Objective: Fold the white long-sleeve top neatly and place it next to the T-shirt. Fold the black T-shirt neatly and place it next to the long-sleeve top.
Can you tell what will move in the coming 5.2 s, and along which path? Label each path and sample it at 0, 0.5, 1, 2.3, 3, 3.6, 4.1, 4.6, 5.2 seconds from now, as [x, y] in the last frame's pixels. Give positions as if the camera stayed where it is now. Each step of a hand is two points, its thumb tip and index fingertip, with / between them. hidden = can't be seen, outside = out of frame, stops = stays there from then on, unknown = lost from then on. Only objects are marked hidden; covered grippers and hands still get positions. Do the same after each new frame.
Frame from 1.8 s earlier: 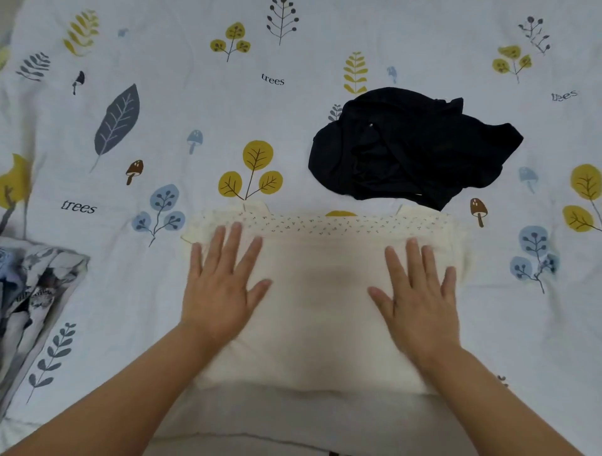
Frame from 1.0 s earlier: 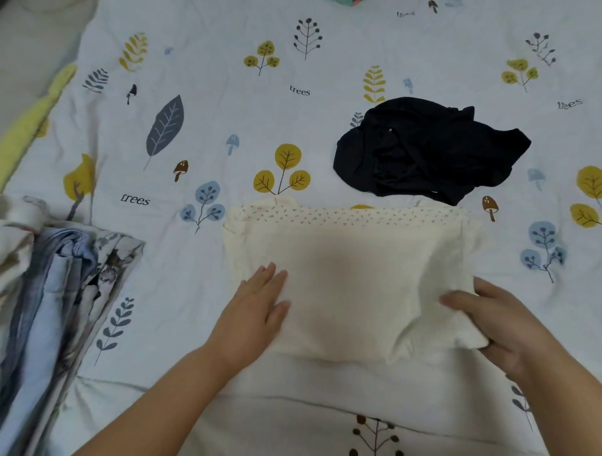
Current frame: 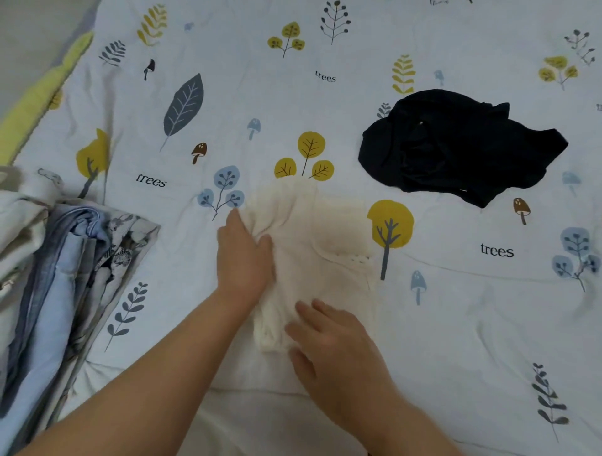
white long-sleeve top: [309, 268] [306, 276] [313, 288] outside outside outside stops
left hand: [266, 230]/[248, 207] [291, 266]/[254, 227] [289, 266]/[274, 217] unknown
right hand: [294, 352]/[287, 329] [349, 289]/[367, 258] [348, 294]/[351, 244] unknown

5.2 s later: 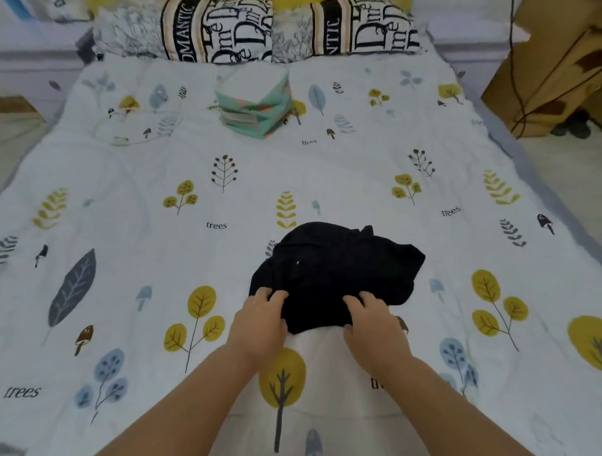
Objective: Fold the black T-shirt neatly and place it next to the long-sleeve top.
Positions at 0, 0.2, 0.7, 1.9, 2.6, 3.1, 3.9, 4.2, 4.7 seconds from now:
black T-shirt: [337, 273] [338, 274] [325, 284] hidden hidden hidden hidden hidden outside
left hand: [281, 310]/[285, 282] [294, 306]/[296, 272] [217, 272]/[232, 261] unknown
right hand: [350, 319]/[344, 292] [330, 320]/[326, 283] [384, 317]/[382, 300] unknown

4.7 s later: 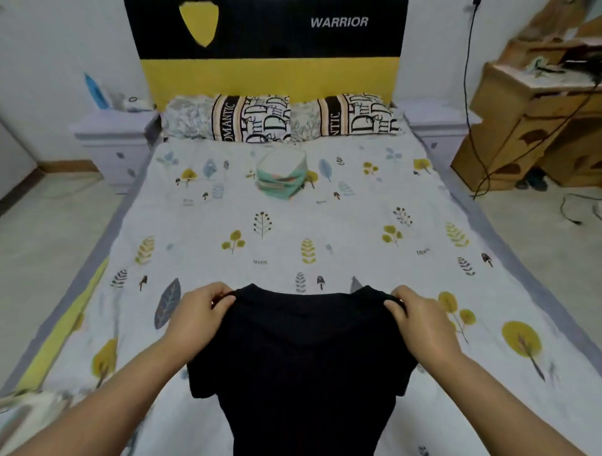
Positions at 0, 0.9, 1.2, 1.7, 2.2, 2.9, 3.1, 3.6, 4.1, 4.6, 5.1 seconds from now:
black T-shirt: [306, 381] [306, 371] [307, 369] [306, 364] [304, 366] [310, 366] [309, 369] [303, 371] [306, 368] [304, 368] [303, 362]
left hand: [231, 295]/[236, 304] [253, 314]/[249, 318] [234, 312]/[222, 312] [270, 299]/[262, 278] [295, 326]/[291, 301] [311, 316]/[321, 325] [325, 318]/[329, 321] [318, 331]/[312, 313] [318, 347]/[316, 331] [225, 319]/[223, 303] [258, 297]/[251, 308]
right hand: [388, 294]/[392, 304] [354, 307]/[363, 305] [371, 307]/[377, 303] [350, 293]/[360, 278] [376, 324]/[385, 320] [331, 335]/[333, 323] [354, 339]/[355, 332] [338, 310]/[352, 298] [341, 299]/[348, 280] [315, 320]/[321, 305] [329, 330]/[331, 319]

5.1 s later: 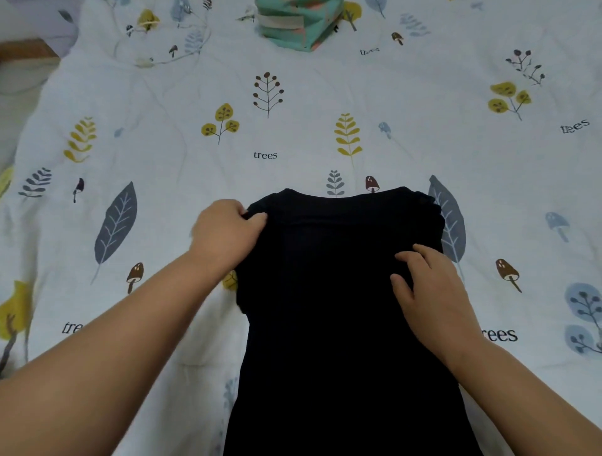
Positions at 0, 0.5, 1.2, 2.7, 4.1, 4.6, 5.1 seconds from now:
black T-shirt: [346, 329] [353, 322] [344, 304] [350, 428] [350, 384] [347, 266] [341, 256]
left hand: [259, 212]/[245, 231] [277, 223]/[251, 221] [307, 226]/[292, 191] outside outside [276, 193]/[299, 195] [289, 250]/[250, 243]
right hand: [395, 272]/[397, 251] [422, 231]/[441, 213] [373, 231]/[398, 192] outside outside [417, 209]/[410, 211] [392, 251]/[424, 233]

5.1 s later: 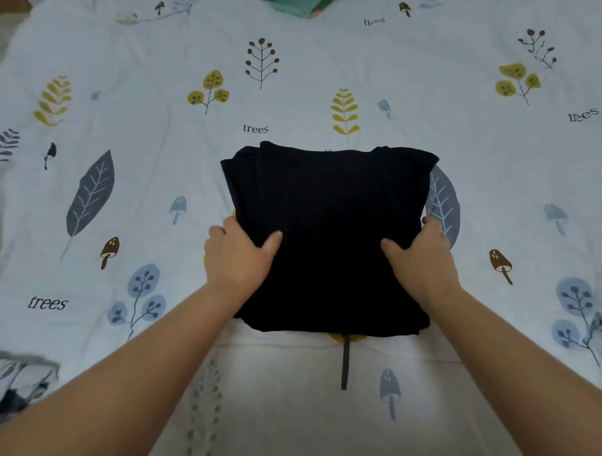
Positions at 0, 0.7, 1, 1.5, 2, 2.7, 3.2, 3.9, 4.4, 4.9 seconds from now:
black T-shirt: [331, 240] [327, 325] [326, 320] [331, 269] [327, 254] [324, 265] [287, 367] hidden hidden hidden
left hand: [276, 230]/[236, 221] [230, 372]/[218, 330] [224, 435]/[252, 382] [234, 230]/[240, 230] [295, 267]/[294, 230] [265, 258]/[255, 208] [133, 339]/[116, 233] unknown
right hand: [384, 236]/[418, 219] [404, 386]/[424, 334] outside/[406, 395] [442, 250]/[433, 229] [361, 263]/[369, 227] [390, 261]/[406, 231] [437, 318]/[434, 240] unknown

